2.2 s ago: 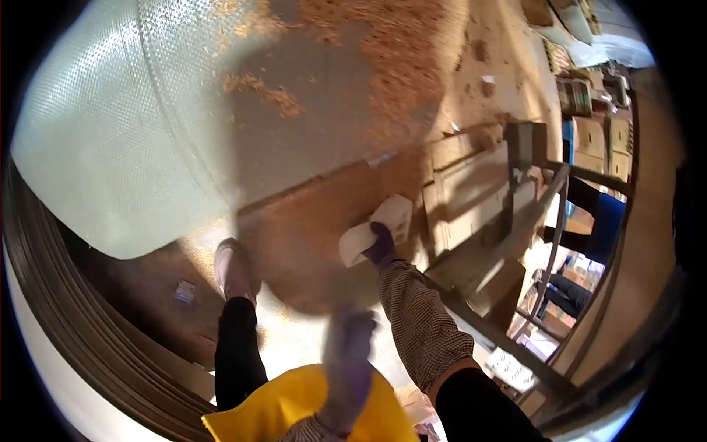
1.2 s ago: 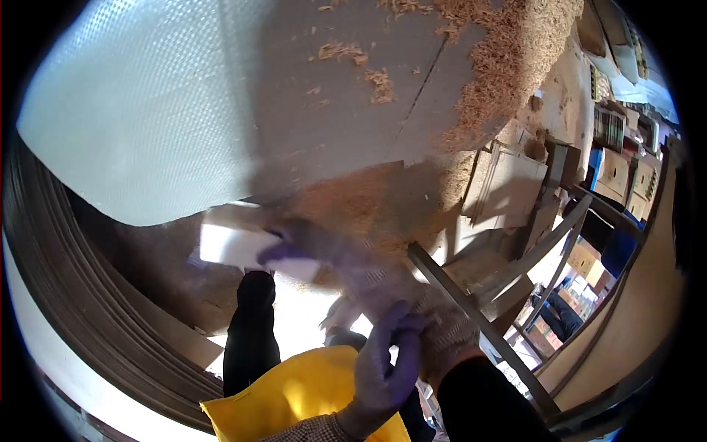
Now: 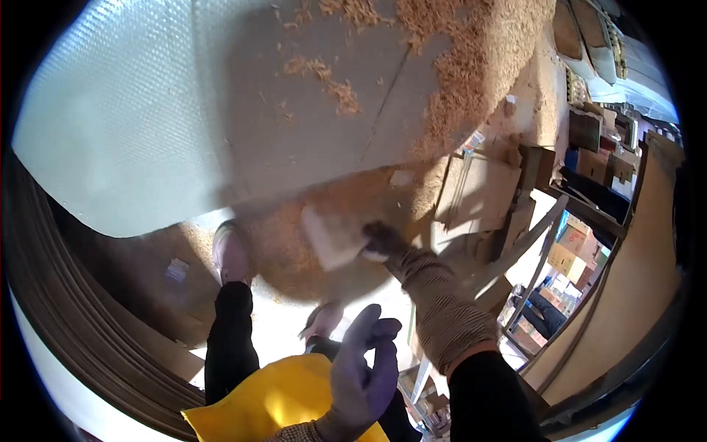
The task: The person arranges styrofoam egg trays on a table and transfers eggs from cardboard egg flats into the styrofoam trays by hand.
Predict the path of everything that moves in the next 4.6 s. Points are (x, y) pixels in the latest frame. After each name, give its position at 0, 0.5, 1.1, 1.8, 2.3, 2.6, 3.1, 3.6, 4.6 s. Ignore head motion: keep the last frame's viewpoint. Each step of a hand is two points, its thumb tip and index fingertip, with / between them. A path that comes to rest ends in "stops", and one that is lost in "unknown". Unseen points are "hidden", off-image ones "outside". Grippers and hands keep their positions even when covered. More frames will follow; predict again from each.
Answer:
white styrofoam egg tray: (340, 234) (405, 244) hidden hidden hidden hidden hidden hidden hidden
left hand: (387, 347)/(371, 309) (326, 335)/(278, 295) unknown
right hand: (359, 253)/(360, 235) (390, 279)/(406, 267) unknown

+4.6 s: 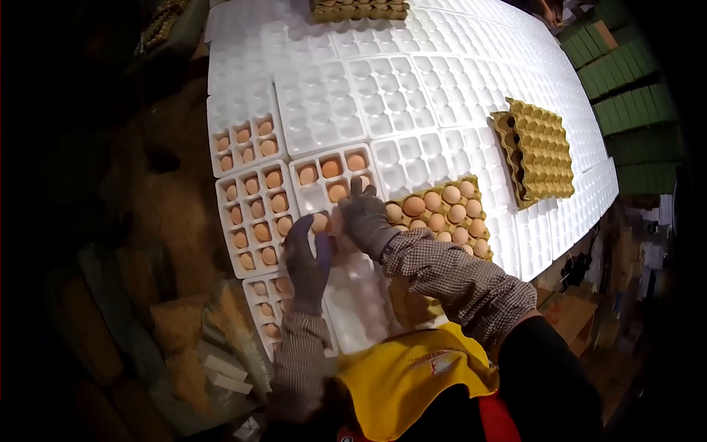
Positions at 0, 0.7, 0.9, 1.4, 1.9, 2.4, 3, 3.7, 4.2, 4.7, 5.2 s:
brown egg: (392, 212) (392, 212) (392, 212) (392, 212) (392, 212) (394, 213) (327, 137) hidden hidden hidden hidden
left hand: (320, 234)/(311, 219) (349, 251)/(341, 240) (391, 290)/(377, 272) (397, 251)/(387, 241) (398, 222)/(394, 204) (399, 226)/(390, 205) (319, 143)/(328, 123) (309, 130)/(300, 116) (464, 312)/(468, 298) (459, 296)/(457, 281) (463, 280)/(451, 261)
right hand: (350, 212)/(347, 207) (370, 195)/(359, 185) (497, 213)/(496, 204) (449, 243)/(443, 227) (435, 238)/(425, 224) (412, 248)/(407, 225) (397, 161)/(390, 137) (341, 86)/(334, 72) (477, 305)/(476, 289) (464, 297)/(468, 278) (471, 260)/(467, 248)

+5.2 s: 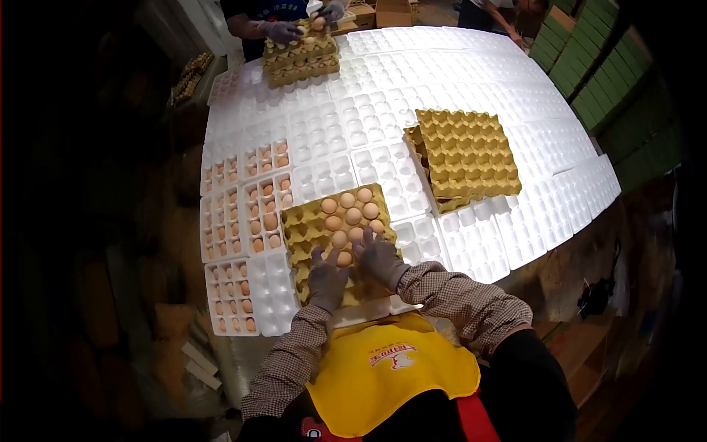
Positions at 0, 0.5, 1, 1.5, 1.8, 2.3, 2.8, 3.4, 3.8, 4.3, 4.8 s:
brown egg: (390, 286) (390, 286) (390, 286) (390, 286) (390, 286) (390, 286) (390, 286) (390, 286) (393, 281) (391, 265) hidden
left hand: (350, 270)/(336, 251) (298, 158)/(301, 145) (344, 136)/(340, 129) (344, 246)/(342, 230) (335, 237)/(330, 228) (336, 231)/(332, 220) (330, 204)/(322, 190) (349, 175)/(349, 168) (381, 238)/(395, 228) (388, 240)/(397, 235) (363, 197)/(378, 192)
right hand: (361, 254)/(357, 242) (316, 152)/(308, 140) (368, 102)/(360, 100) (356, 233)/(351, 219) (346, 210)/(347, 202) (345, 199)/(345, 196) (331, 183)/(323, 179) (388, 212)/(391, 216) (388, 280)/(399, 269) (389, 264)/(403, 262) (382, 218)/(387, 215)

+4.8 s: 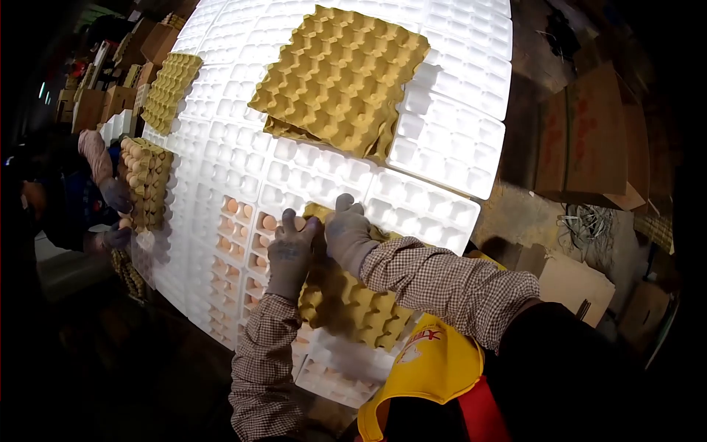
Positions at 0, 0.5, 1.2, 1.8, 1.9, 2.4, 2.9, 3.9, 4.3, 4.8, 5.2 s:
yellow cardboard egg flat: (353, 278) (353, 278) (355, 272) (294, 90) (300, 48) (325, 73) (333, 84) (318, 329) (275, 387) (266, 340) hidden
stack of empty cardboard egg flats: (339, 82) (339, 82) (339, 82) (339, 82) (339, 82) (333, 80) (338, 93) (325, 325) (278, 389) (268, 345) hidden
brown egg: (299, 223) (291, 207) hidden hidden hidden hidden hidden hidden hidden hidden hidden
left hand: (309, 240)/(313, 220) (286, 216)/(280, 194) (298, 201)/(267, 198) (284, 195)/(240, 193) (290, 121)/(249, 126) (285, 102)/(252, 104) (340, 138)/(329, 140) (327, 380)/(302, 369) (305, 426)/(304, 419) (280, 382)/(271, 378) unknown
right hand: (345, 230)/(345, 219) (278, 186)/(267, 183) (385, 249)/(381, 221) (381, 38)/(394, 42) (384, 2)/(399, 12) (441, 17)/(461, 17) (385, 36)/(381, 35) (431, 347)/(394, 317) (282, 331)/(274, 322) (362, 282)/(354, 279) unknown

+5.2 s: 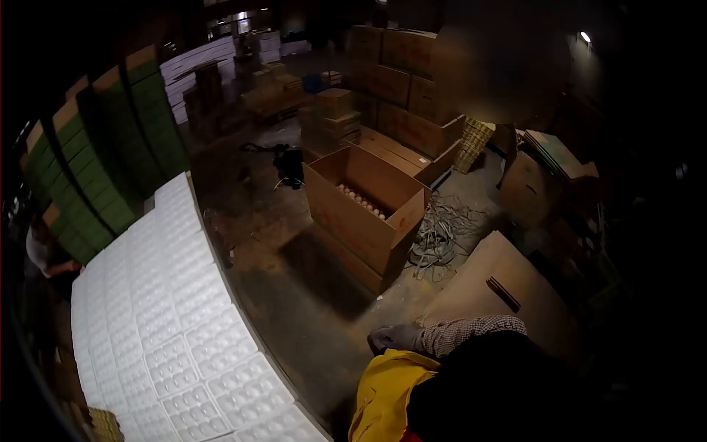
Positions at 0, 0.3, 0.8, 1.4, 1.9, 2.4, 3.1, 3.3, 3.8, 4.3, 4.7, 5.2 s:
stacked cardboard flats of eggs: hidden (377, 221) (377, 221) (380, 240) (377, 238) (374, 217) (364, 171) (336, 232) (229, 370) (212, 380) stops
brown egg: hidden hidden hidden hidden hidden hidden hidden hidden (284, 391) (240, 405) (242, 403) hidden
brown egg: hidden hidden hidden hidden hidden hidden hidden hidden (279, 383) (240, 402) (240, 402) (236, 411)
brown egg: hidden hidden hidden hidden hidden hidden hidden hidden (259, 393) (227, 408) stops
brown egg: hidden hidden hidden hidden hidden (349, 224) (320, 165) (291, 235) (200, 411) (186, 419) stops

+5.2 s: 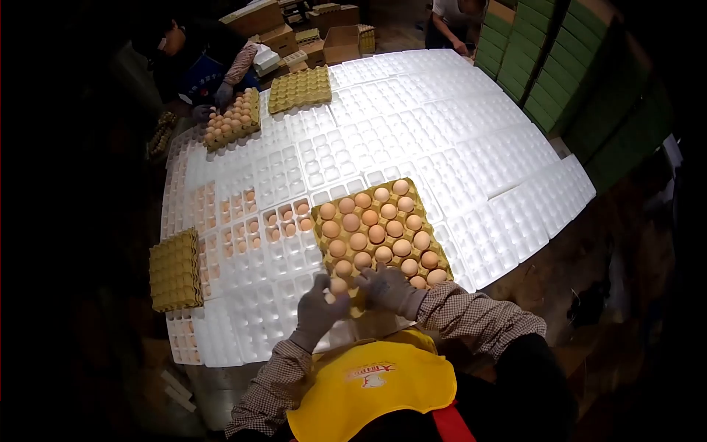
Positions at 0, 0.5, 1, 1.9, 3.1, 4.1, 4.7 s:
brown egg: (342, 269) (342, 269) (241, 261) (249, 279) (249, 279) (249, 279) hidden
brown egg: (327, 211) (327, 211) (327, 211) (327, 211) (211, 279) hidden hidden
left hand: (343, 294)/(331, 278) (345, 280)/(332, 258) (240, 264)/(231, 256) (332, 255)/(327, 239) (216, 278)/(209, 280) (196, 322)/(199, 317) (259, 291)/(257, 284)
right hand: (361, 297)/(360, 283) (363, 265)/(356, 253) (257, 260)/(259, 249) (347, 247)/(339, 239) (273, 287)/(279, 272) (202, 335)/(195, 329) (403, 276)/(409, 261)

